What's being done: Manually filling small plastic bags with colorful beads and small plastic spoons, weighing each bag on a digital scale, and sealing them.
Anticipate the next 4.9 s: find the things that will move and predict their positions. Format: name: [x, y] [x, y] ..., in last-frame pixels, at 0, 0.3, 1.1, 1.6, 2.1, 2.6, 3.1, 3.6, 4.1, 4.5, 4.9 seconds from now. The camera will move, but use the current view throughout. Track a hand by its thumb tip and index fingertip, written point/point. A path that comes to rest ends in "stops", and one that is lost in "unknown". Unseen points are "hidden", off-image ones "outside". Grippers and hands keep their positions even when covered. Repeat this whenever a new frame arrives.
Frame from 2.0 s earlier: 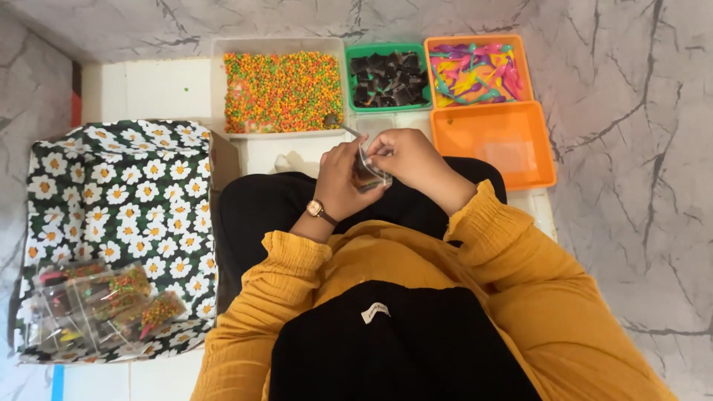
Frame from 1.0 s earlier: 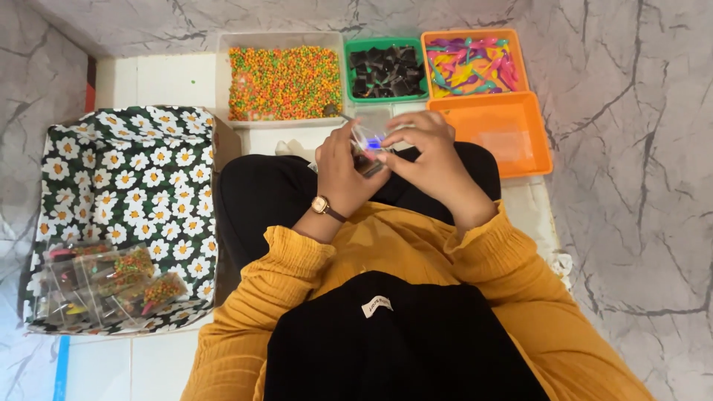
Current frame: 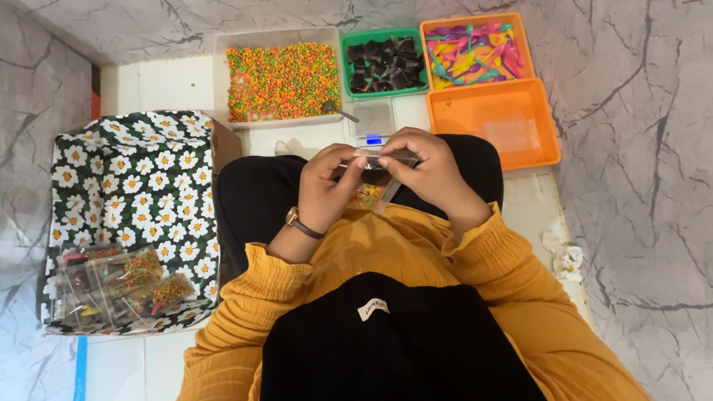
right hand: [382, 160]/[384, 153] [382, 160]/[382, 153] [382, 155]/[381, 149] [383, 155]/[380, 153] [384, 159]/[382, 162] [383, 161]/[380, 163] [382, 164]/[382, 162] [395, 159]/[392, 161] [398, 159]/[396, 160] [396, 159]/[394, 163] [394, 161]/[389, 153]

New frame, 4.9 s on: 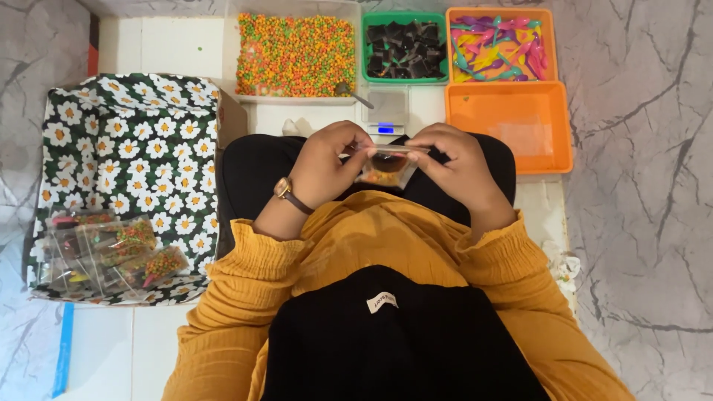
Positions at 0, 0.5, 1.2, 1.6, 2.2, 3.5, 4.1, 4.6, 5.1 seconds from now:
clear bag of beads with dark sachet: [387, 167] [370, 167] [202, 158] [123, 239] [132, 259] [143, 237] stops
small clear plastic bag: hidden hidden hidden hidden hidden hidden [526, 158] [526, 153] [519, 115]
left hand: [370, 149]/[370, 148] [368, 165]/[365, 147] [223, 147]/[217, 144] [123, 236]/[108, 237] [190, 249]/[182, 228] [220, 177]/[219, 162] [277, 152]/[282, 149] [280, 148]/[285, 148] [325, 158]/[322, 145]
right hand: [410, 153]/[406, 145] [386, 188]/[383, 164] [431, 171]/[425, 140] [543, 114]/[552, 102] [534, 96]/[540, 96] [527, 209]/[528, 211] [510, 175]/[519, 175] [526, 161]/[530, 158] [529, 144]/[534, 133]

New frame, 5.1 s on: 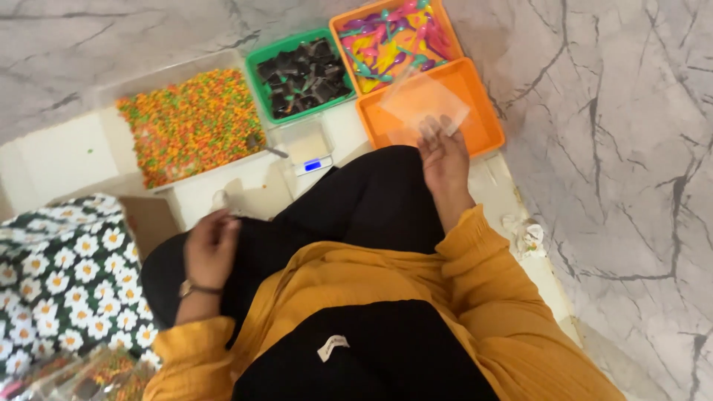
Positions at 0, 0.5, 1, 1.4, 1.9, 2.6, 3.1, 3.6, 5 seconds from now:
small clear plastic bag: [424, 105] [282, 212] [259, 262] [253, 264] [223, 278] [277, 231] [282, 269] [283, 255] [242, 178]
left hand: [239, 225]/[231, 212] [299, 261]/[231, 179] [306, 278]/[253, 213] [303, 268]/[252, 216] [294, 260]/[256, 220] [254, 247]/[255, 238] [264, 301]/[260, 219] [298, 281]/[296, 220] [260, 201]/[251, 150]
right hand: [443, 133]/[444, 120] [317, 215]/[314, 204] [298, 251]/[280, 241] [289, 267]/[273, 260] [277, 271]/[271, 260] [304, 216]/[309, 214] [299, 258]/[295, 261] [295, 269]/[298, 262] [274, 146]/[269, 141]

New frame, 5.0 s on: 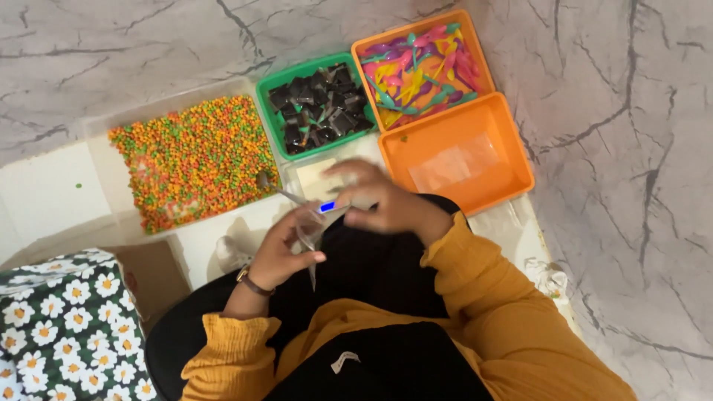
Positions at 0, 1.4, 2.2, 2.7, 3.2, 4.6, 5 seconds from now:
small clear plastic bag: [310, 236] [266, 173] [274, 180] [281, 177] [181, 175] [183, 168] [186, 169]
small teal plastic spoon: hidden [293, 184] [289, 196] [236, 191] [182, 185] [181, 166] [185, 169]
metal spoon: [280, 190] [280, 190] [280, 190] [280, 190] [280, 190] [250, 146] [283, 133]
left hand: [328, 260]/[316, 207] [308, 189]/[268, 153] [312, 195]/[286, 163] [316, 198]/[295, 165] [223, 178]/[161, 151] [211, 169]/[159, 145] [217, 171]/[165, 145]
right hand: [350, 215]/[339, 204] [304, 187]/[308, 181] [308, 195]/[310, 180] [312, 194]/[310, 191] [308, 170]/[309, 159] [262, 144]/[256, 141] [300, 129]/[295, 124]

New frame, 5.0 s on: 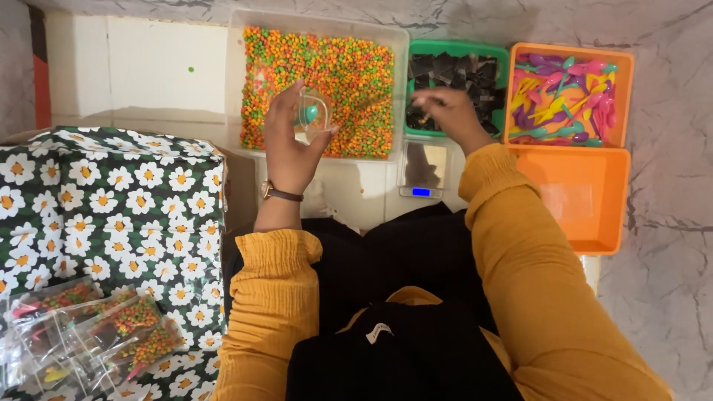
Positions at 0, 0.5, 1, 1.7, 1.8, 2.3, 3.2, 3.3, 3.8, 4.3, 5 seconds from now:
small clear plastic bag: [311, 115] [313, 121] [320, 124] [334, 129] [336, 129] [335, 126] [337, 127] [337, 127] [341, 131] [339, 128] [332, 119]
small teal plastic spoon: [310, 114] [312, 118] [316, 123] [331, 135] [333, 134] [331, 130] [333, 132] [334, 132] [333, 139] [332, 132] [330, 121]
metal spoon: [399, 100] [388, 98] [387, 145] [397, 120] [392, 121] [383, 118] [389, 155] [389, 155] [407, 129] [386, 123] [378, 148]
left hand: [338, 127]/[303, 79] [336, 132]/[310, 87] [339, 137]/[317, 91] [348, 148]/[336, 105] [352, 150]/[339, 106] [353, 141]/[331, 97] [361, 142]/[326, 96] [361, 141]/[324, 95] [357, 150]/[336, 110] [359, 144]/[329, 103] [352, 132]/[317, 93]
right hand: [418, 102]/[415, 95] [417, 106]/[409, 97] [419, 134]/[406, 136] [445, 112]/[429, 113] [435, 112]/[420, 115] [413, 131]/[402, 122] [417, 153]/[405, 151] [419, 153]/[406, 151] [451, 129]/[436, 129] [416, 134]/[407, 126] [398, 154]/[391, 147]

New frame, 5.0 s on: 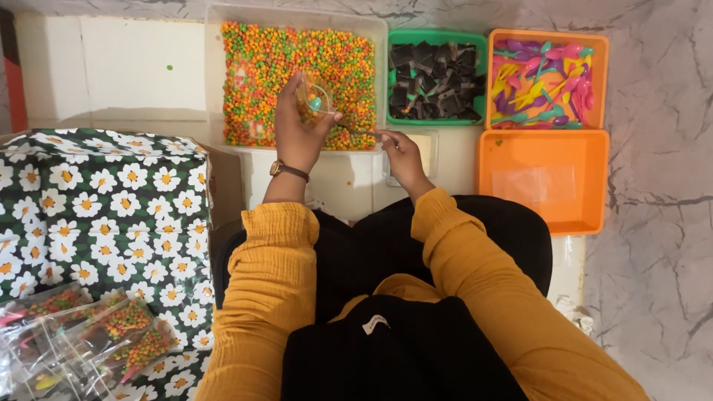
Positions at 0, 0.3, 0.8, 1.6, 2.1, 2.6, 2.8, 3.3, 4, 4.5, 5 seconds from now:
small clear plastic bag: [316, 101] [317, 102] [324, 113] [319, 109] [313, 121] [327, 111] [332, 114] [321, 103] [353, 122] [376, 118] [369, 110]
small teal plastic spoon: [314, 104] [315, 105] [320, 118] [317, 118] [316, 119] [326, 114] hidden hidden hidden hidden hidden
metal spoon: [364, 133] [370, 141] [393, 109] [390, 93] [374, 136] [397, 118] [402, 101] [384, 90] hidden hidden hidden
left hand: [337, 114]/[300, 75] [335, 118]/[300, 77] [338, 130]/[318, 88] [340, 110]/[308, 79] [292, 98]/[311, 86] [350, 123]/[317, 80] [351, 131]/[324, 84] [342, 118]/[306, 73] [371, 146]/[358, 93] [375, 155]/[351, 91] [382, 150]/[336, 76]
right hand: [384, 138]/[377, 132] [395, 142]/[383, 136] [430, 110]/[419, 108] [415, 111]/[407, 99] [397, 135]/[388, 132] [429, 122]/[419, 118] [440, 104]/[429, 102] [407, 112]/[401, 101] [358, 140]/[362, 119] [396, 106]/[401, 108] [394, 109]/[391, 101]

